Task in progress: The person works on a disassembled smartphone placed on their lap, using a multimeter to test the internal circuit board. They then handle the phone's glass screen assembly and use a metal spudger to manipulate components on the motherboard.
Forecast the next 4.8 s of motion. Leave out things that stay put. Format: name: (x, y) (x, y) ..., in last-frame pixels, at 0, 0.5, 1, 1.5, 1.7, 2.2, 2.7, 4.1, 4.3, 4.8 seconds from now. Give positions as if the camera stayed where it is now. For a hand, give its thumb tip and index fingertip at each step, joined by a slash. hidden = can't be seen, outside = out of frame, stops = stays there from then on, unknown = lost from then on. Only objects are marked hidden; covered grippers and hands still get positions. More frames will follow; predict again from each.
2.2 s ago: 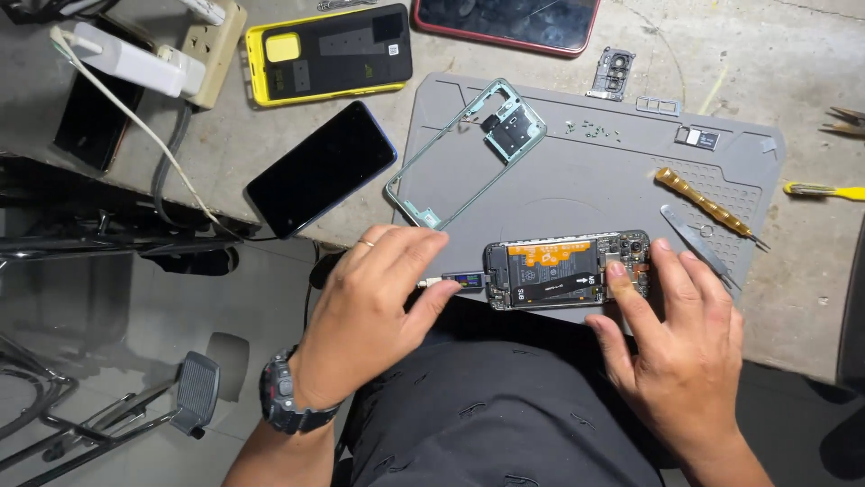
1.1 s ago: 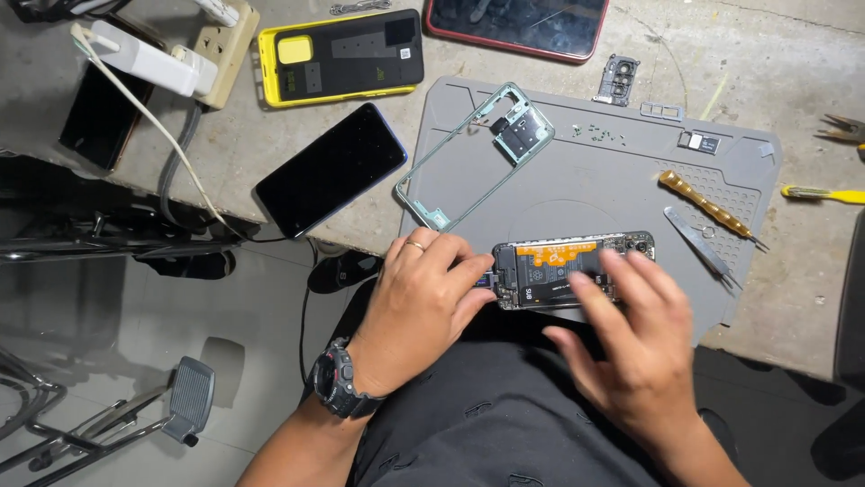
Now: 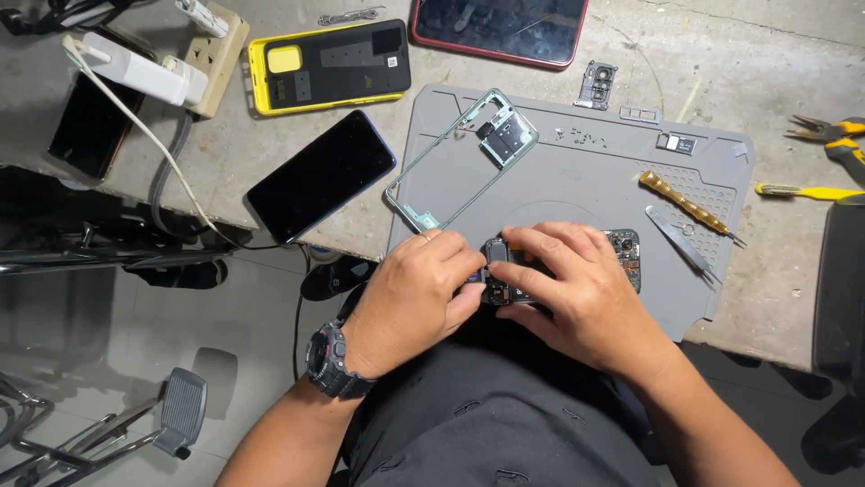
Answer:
disassembled smartphone: (562, 266) (563, 267) (562, 267) (559, 267) (559, 267) (559, 267) (559, 267) (559, 267) (591, 261) (587, 266)
USB power meter with white cable: (476, 276) (476, 276) (460, 279) (425, 240) (435, 229) (447, 216) (430, 175) (449, 178) stops
left hand: (476, 280)/(476, 271) (478, 280)/(474, 272) (463, 285)/(464, 273) (449, 239)/(437, 222) (458, 231)/(449, 214) (472, 222)/(462, 201) (451, 175)/(441, 158) (560, 279)/(566, 263) (589, 291)/(596, 266) (607, 304)/(620, 230)
right hand: (498, 298)/(498, 270) (495, 298)/(498, 270) (493, 297)/(500, 271) (547, 297)/(527, 228) (756, 196)/(645, 190) (692, 181)/(608, 194) (725, 199)/(631, 212) (759, 231)/(643, 233) (808, 260)/(744, 246) (703, 260)/(704, 249)

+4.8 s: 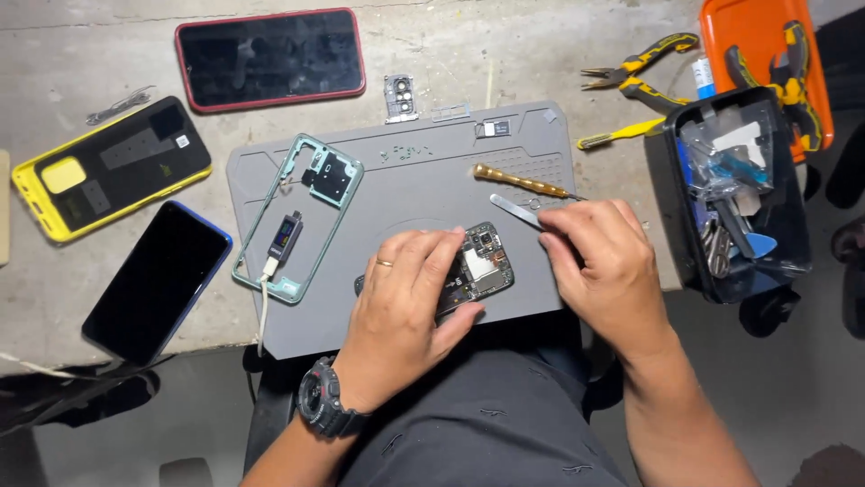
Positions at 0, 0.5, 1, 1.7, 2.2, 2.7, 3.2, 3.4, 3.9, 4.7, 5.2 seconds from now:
metal tweezers: (530, 218) (554, 255) (566, 281) (489, 283) (476, 274) (477, 270) (483, 275) (477, 276) (475, 269) (473, 263) (470, 258)
left hand: (479, 301)/(457, 234) (467, 307)/(451, 242) (452, 303)/(442, 293) stops
right hand: (549, 229)/(544, 221) (540, 272)/(543, 252) (570, 277)/(548, 280) (484, 295)/(482, 287) (477, 286)/(476, 280) (483, 287)/(486, 279) (484, 289)/(480, 290) (478, 286)/(489, 290) (481, 284)/(494, 282) (479, 271)/(498, 280) (479, 272)/(492, 272)

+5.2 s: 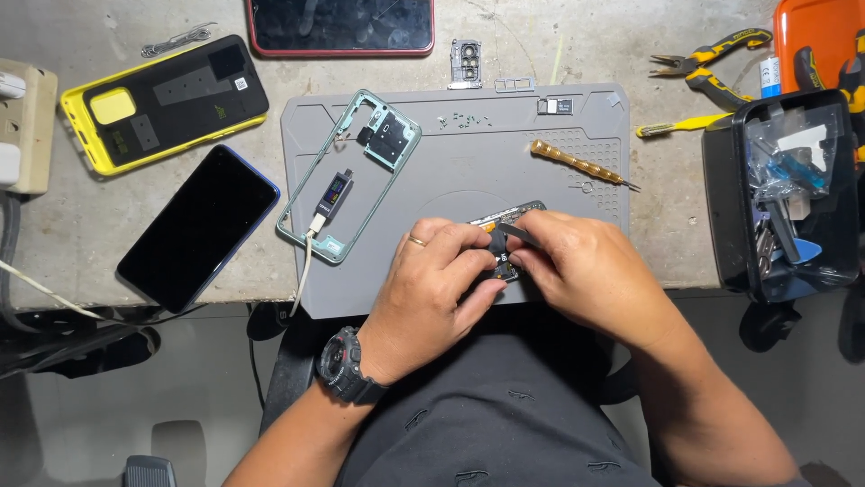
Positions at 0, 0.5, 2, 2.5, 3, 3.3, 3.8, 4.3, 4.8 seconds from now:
metal tweezers: (520, 235) (580, 222) (527, 217) (564, 214) (616, 221) (632, 234) (578, 255) (569, 262) (609, 258)
left hand: (499, 279)/(486, 269) (498, 280)/(491, 264) (498, 278)/(493, 249) (498, 277)/(493, 247) (495, 276)/(514, 230) (498, 278)/(506, 236) (504, 280)/(502, 230) (503, 279)/(516, 230) (504, 283)/(503, 236)
right hand: (522, 252)/(535, 253) (554, 236)/(550, 236) (518, 234)/(542, 245) (541, 227)/(520, 222) (612, 234)/(582, 242) (650, 229)/(613, 229) (548, 254)/(566, 244) (533, 259)/(549, 251) (577, 260)/(593, 247)

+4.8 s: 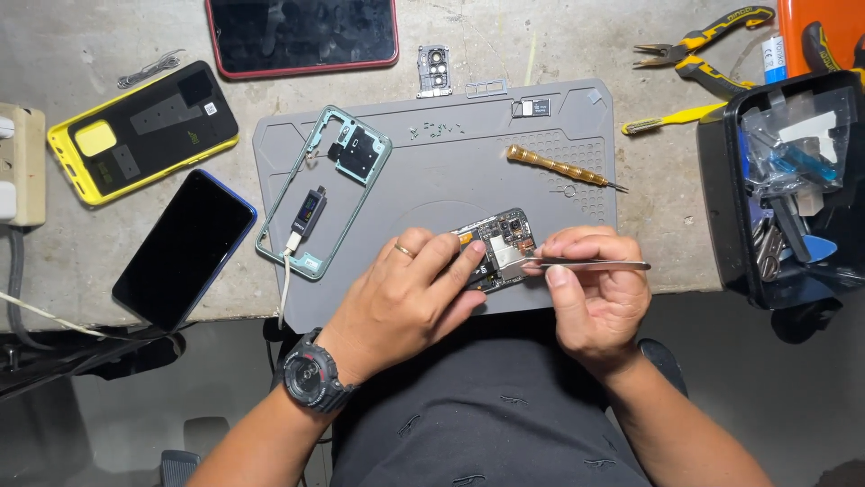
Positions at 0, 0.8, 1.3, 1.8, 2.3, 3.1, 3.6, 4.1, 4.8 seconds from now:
metal tweezers: (589, 265) (522, 305) (504, 323) (497, 323) (513, 324) (511, 319) (509, 323) (572, 315) (585, 310)
left hand: (482, 293)/(479, 245) (479, 292)/(478, 245) (483, 292)/(475, 244) (474, 284)/(477, 243) (474, 282)/(476, 243) (472, 283)/(474, 245) (472, 282)/(474, 245) (472, 281)/(472, 244) (488, 271)/(475, 245)
right hand: (557, 268)/(572, 254) (521, 295)/(508, 260) (504, 313)/(488, 276) (499, 314)/(484, 278) (512, 311)/(506, 276) (504, 317)/(504, 260) (508, 315)/(500, 296) (555, 327)/(533, 327) (557, 316)/(571, 306)

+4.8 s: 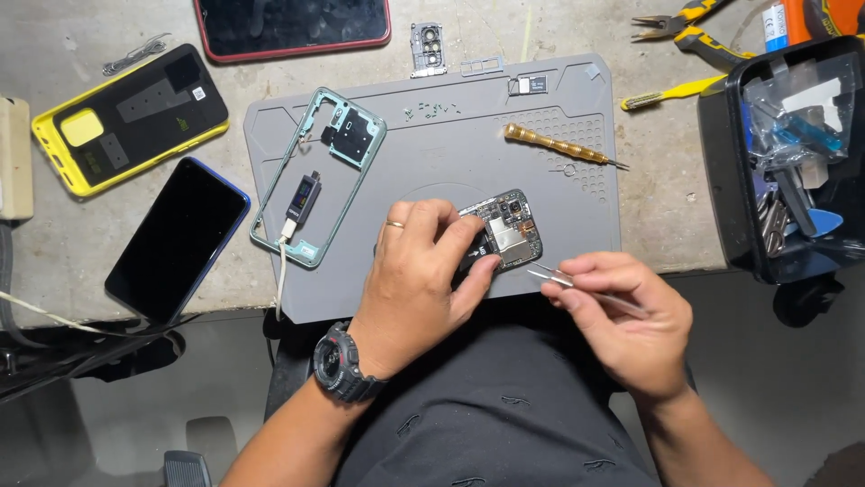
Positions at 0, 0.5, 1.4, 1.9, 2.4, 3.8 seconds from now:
metal tweezers: (591, 292) (553, 300) (521, 280) stops
right hand: (562, 300)/(576, 288) (551, 295)/(545, 280) (531, 289)/(532, 275) (530, 292)/(529, 274) (527, 292)/(528, 273) (523, 287)/(528, 275)

